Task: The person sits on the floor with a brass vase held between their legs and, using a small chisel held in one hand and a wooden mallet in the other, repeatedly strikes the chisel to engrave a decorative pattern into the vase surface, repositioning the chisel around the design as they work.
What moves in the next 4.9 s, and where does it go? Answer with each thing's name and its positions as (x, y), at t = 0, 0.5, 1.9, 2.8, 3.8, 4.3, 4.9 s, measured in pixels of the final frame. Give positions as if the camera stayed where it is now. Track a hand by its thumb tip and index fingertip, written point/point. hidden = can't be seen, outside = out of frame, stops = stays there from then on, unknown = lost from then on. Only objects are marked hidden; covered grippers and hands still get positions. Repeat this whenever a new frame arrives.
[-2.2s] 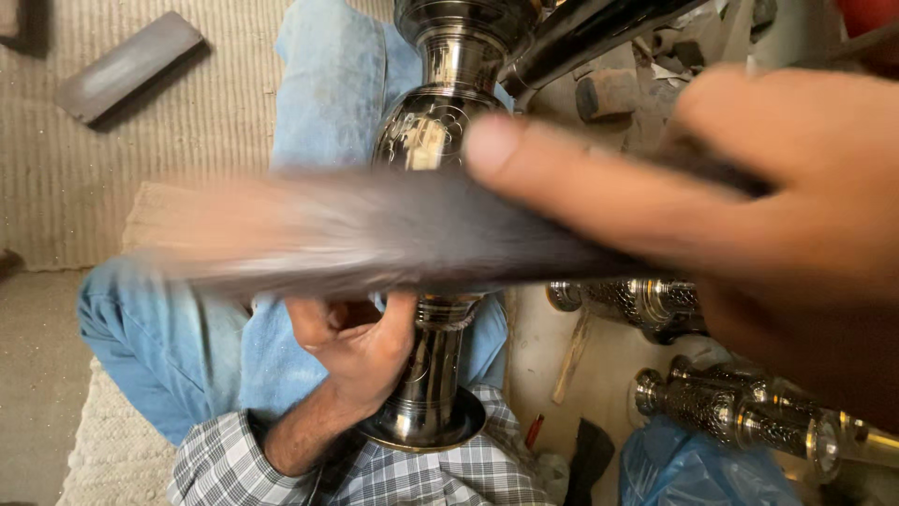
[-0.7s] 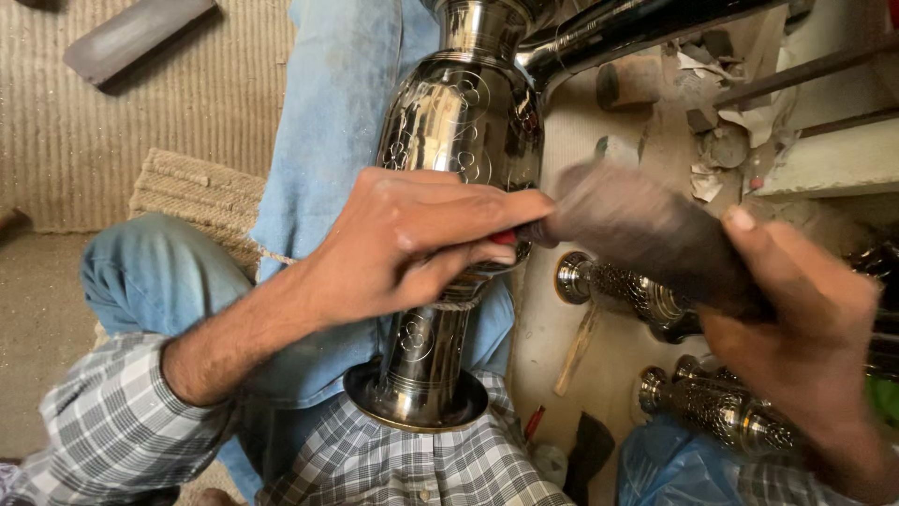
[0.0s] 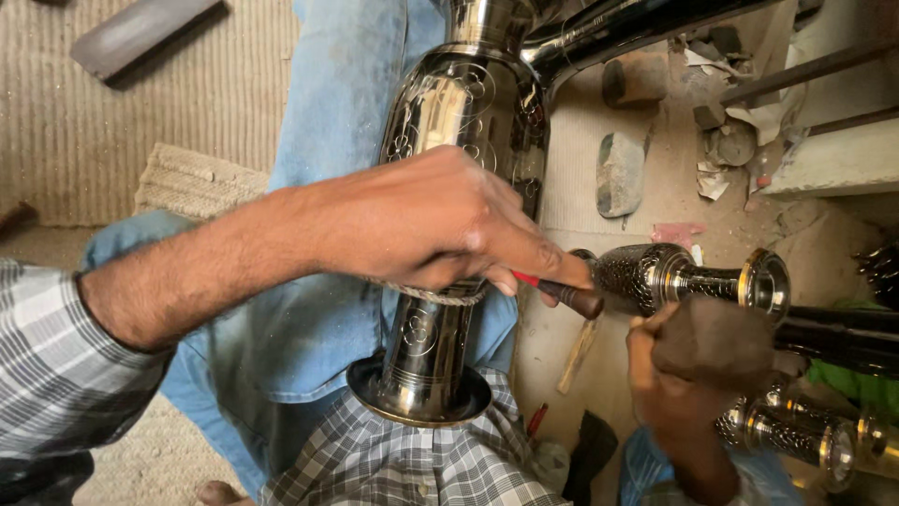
dark wooden mallet stick: (709, 344) (636, 332) (813, 270) (500, 204) (453, 176) (543, 186) (596, 282)
small steel chisel with red band: (555, 290) (541, 291) (489, 226) hidden hidden (446, 225) (485, 263)
left hand: (511, 289)/(595, 275) (500, 296)/(596, 287) (470, 243)/(511, 207) (395, 224)/(371, 208) (406, 236)/(364, 195) (447, 232)/(441, 211) (448, 256)/(511, 268)
right hand: (640, 331)/(669, 322) (633, 331)/(640, 326) (677, 275)/(786, 218) (696, 252)/(570, 164) (723, 233)/(645, 158) (695, 259)/(647, 146) (654, 312)/(673, 280)

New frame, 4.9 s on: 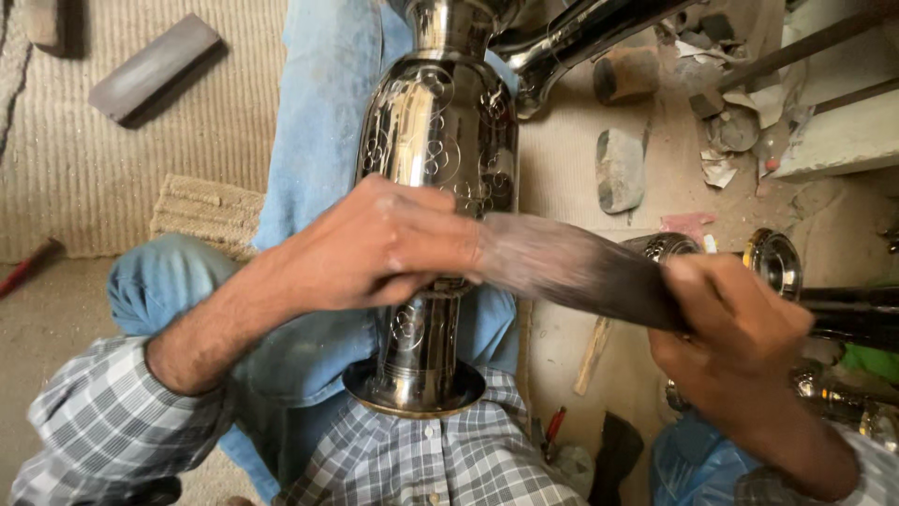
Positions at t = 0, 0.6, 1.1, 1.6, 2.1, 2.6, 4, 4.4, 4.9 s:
dark wooden mallet stick: (597, 274) (617, 323) (603, 192) (506, 279) (493, 303) (671, 207) (645, 306) (517, 341) (489, 351)
small steel chisel with red band: (479, 260) (520, 294) (429, 240) (448, 248) (465, 256) (481, 263) hidden (311, 355) (363, 407)
shiny brass vase with flower engraving: (440, 162) (440, 162) (440, 162) (440, 162) (440, 162) (440, 162) (433, 184) (411, 186) (408, 183)
left hand: (443, 257)/(504, 262) (439, 259)/(530, 268) (430, 239)/(434, 206) (410, 280)/(396, 259) (404, 285)/(391, 261) (418, 274)/(457, 248) outside (340, 360)/(310, 339) (393, 408)/(374, 404)
right hand: (660, 300)/(673, 264) (638, 310)/(663, 290) (667, 254)/(759, 209) (668, 304)/(574, 256) (684, 322)/(623, 268) (702, 264)/(690, 225) (499, 315)/(552, 265) (469, 436)/(470, 347) (452, 401)/(452, 331)

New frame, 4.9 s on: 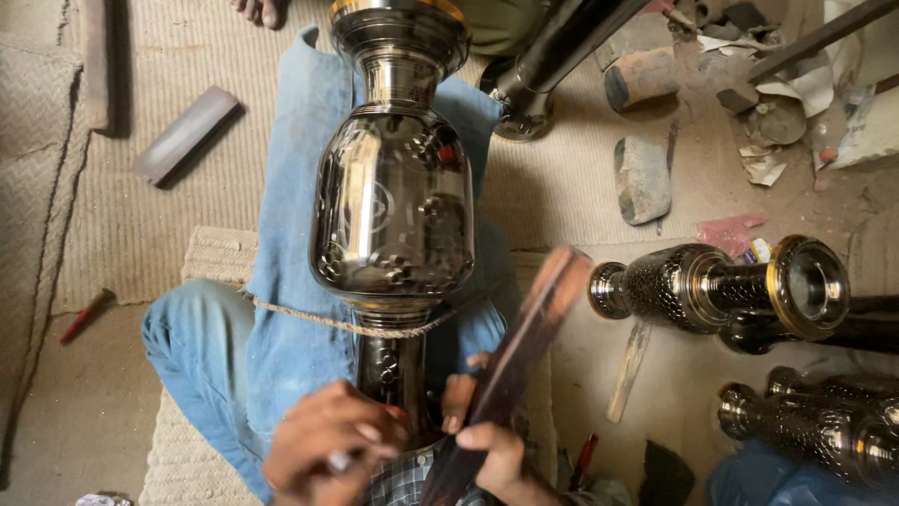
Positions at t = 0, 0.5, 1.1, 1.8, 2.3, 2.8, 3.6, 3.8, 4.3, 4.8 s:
dark wooden mallet stick: (506, 377) (500, 384) (485, 380) (548, 340) (653, 307) (719, 335) (664, 326) (614, 334) (548, 340) (575, 367)
small steel chisel with red band: (362, 439) (327, 412) (343, 419) (458, 231) (461, 239) (465, 244) (493, 271) (496, 280) (487, 299) (479, 317)
shiny brass vase with flower engraving: (393, 218) (389, 221) (383, 214) (387, 189) stops
left hand: (394, 439)/(372, 435) (357, 412)/(330, 389) (366, 424)/(352, 401) (445, 258)/(472, 209) (449, 257)/(473, 215) (451, 258)/(475, 224) (431, 259)/(530, 255) (469, 287)/(532, 272) (458, 310)/(519, 303) (460, 316)/(520, 322)
right hand: (466, 429)/(468, 357) (449, 456)/(454, 371) (442, 449)/(439, 360) (494, 376)/(519, 362) (561, 365)/(643, 322) (610, 337)/(729, 320) (563, 353)/(666, 332) (547, 351)/(643, 337) (495, 352)/(549, 330) (494, 345)/(534, 338)

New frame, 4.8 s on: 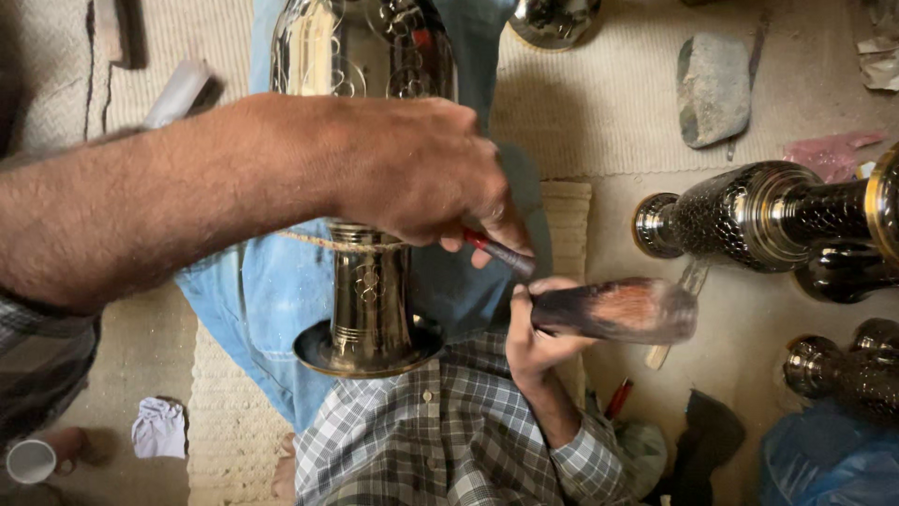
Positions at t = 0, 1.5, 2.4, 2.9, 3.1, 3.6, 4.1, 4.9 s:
dark wooden mallet stick: (611, 311) (627, 304) (574, 241) (772, 212) (607, 225) (596, 200) (767, 189) (655, 253)
small steel chisel with red band: (492, 249) (504, 244) (504, 207) (435, 191) (450, 197) (431, 163) (438, 189) (497, 230)
left hand: (469, 247)/(539, 256) (469, 247)/(541, 247) (438, 200)/(498, 204) (418, 207)/(436, 169) (422, 207)/(449, 171) (427, 182)/(442, 137) (412, 216)/(444, 155) (429, 254)/(532, 219)
right hand: (523, 286)/(566, 279) (533, 306)/(623, 297) (552, 300)/(608, 254) (626, 267)/(697, 230) (630, 267)/(669, 211) (586, 253)/(652, 192) (640, 240)/(659, 223) (571, 286)/(615, 260)

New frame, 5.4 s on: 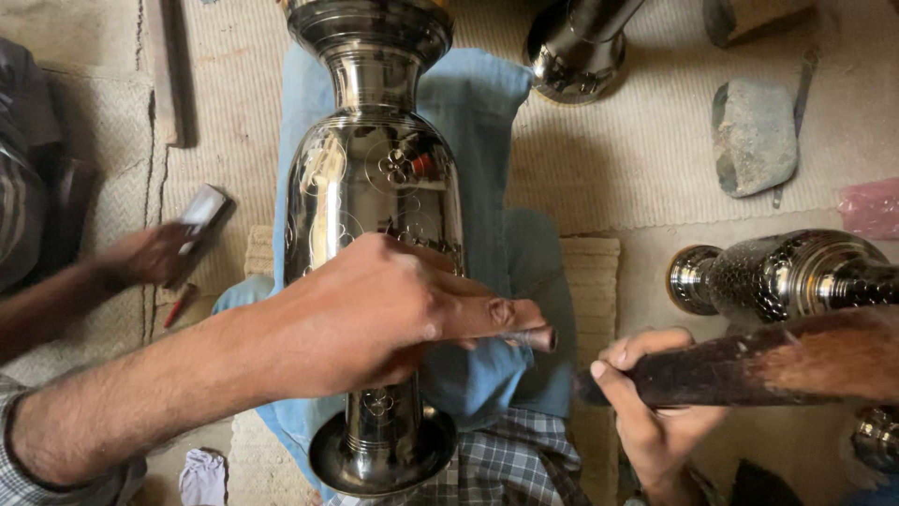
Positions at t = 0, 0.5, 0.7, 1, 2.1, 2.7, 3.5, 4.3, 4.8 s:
dark wooden mallet stick: (751, 368) (691, 368) (656, 351) (613, 355) (757, 267) (775, 241) (742, 79) (569, 233) (606, 254)
small steel chisel with red band: (517, 337) (500, 343) (489, 284) (519, 327) (487, 292) (449, 301) (412, 259) (458, 259) (482, 275)
left hand: (414, 349)/(545, 313) (410, 356)/(522, 321) (455, 296)/(522, 268) (472, 343)/(550, 321) (421, 334)/(501, 259) (436, 326)/(449, 279) (420, 285)/(405, 234) (443, 296)/(463, 216) (442, 315)/(501, 247)
right hand: (595, 358)/(620, 355) (593, 368)/(623, 356) (579, 374)/(608, 346) (562, 384)/(600, 359) (634, 335)/(684, 292) (656, 318)/(686, 294) (646, 219)/(709, 94) (624, 290)/(601, 193) (604, 324)/(620, 261)

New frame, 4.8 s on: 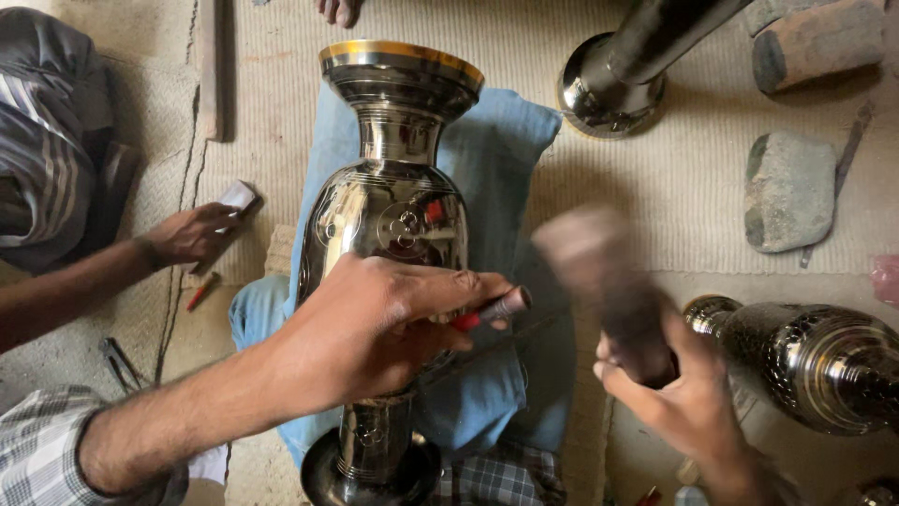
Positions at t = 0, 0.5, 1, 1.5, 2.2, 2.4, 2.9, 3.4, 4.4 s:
dark wooden mallet stick: (615, 295) (648, 318) (590, 356) (613, 377) (587, 405) (590, 368) (628, 263) (574, 210) (506, 255)
small steel chisel with red band: (485, 312) (492, 330) (490, 348) (507, 375) (508, 378) (502, 346) (463, 300) (405, 297) (405, 313)
left hand: (442, 344)/(506, 289) (460, 359)/(519, 309) (458, 368)/(529, 340) (473, 385)/(545, 382) (471, 395)/(545, 396) (475, 359)/(524, 347) (426, 339)/(476, 269) (418, 310)/(396, 266) (412, 319)/(397, 282)
right hand: (604, 364)/(628, 304) (588, 383)/(621, 334) (592, 391)/(626, 363) (559, 406)/(606, 378) (562, 403)/(574, 408) (576, 391)/(594, 383) (618, 337)/(644, 258) (647, 274)/(632, 180) (657, 283)/(568, 198)

